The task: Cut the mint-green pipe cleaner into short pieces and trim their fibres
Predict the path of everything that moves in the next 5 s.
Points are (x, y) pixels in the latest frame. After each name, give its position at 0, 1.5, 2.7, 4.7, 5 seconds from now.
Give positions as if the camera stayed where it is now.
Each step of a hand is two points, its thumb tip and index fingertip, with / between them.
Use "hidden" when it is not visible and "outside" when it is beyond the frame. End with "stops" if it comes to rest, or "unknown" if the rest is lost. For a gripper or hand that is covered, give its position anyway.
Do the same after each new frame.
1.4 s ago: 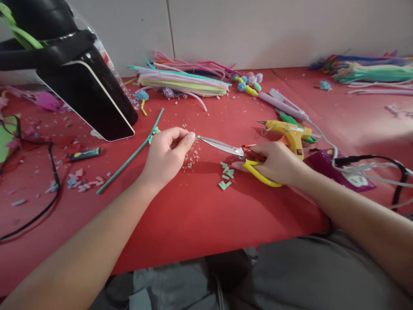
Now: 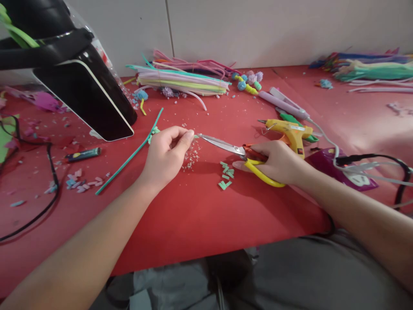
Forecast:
left hand: (193, 132)/(192, 147) (192, 131)/(191, 148) (192, 130)/(190, 150) (152, 126)/(146, 141) (182, 138)/(178, 144)

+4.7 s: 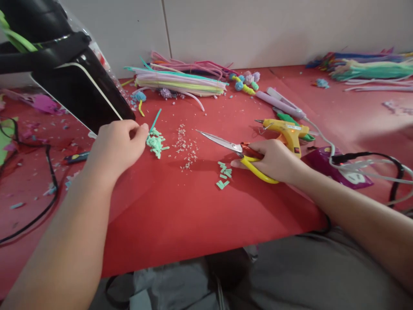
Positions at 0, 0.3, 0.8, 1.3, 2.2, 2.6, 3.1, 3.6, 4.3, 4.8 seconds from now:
yellow-handled scissors: (238, 149) (239, 145) (240, 141) (239, 140) (239, 151) (238, 152) (240, 150) (238, 152) (240, 149) (239, 149)
short mint-green pipe cleaner piece: hidden hidden (223, 163) (224, 162) (191, 137) (192, 139) (192, 140) (192, 140) (193, 133) (193, 134)
left hand: (151, 127)/(145, 142) (180, 139)/(177, 144) (218, 160)/(216, 160) (220, 161)/(218, 160) (187, 137)/(185, 143) (188, 139)/(187, 144) (187, 139)/(186, 144) (187, 140)/(186, 145) (185, 136)/(184, 140) (190, 139)/(190, 142)

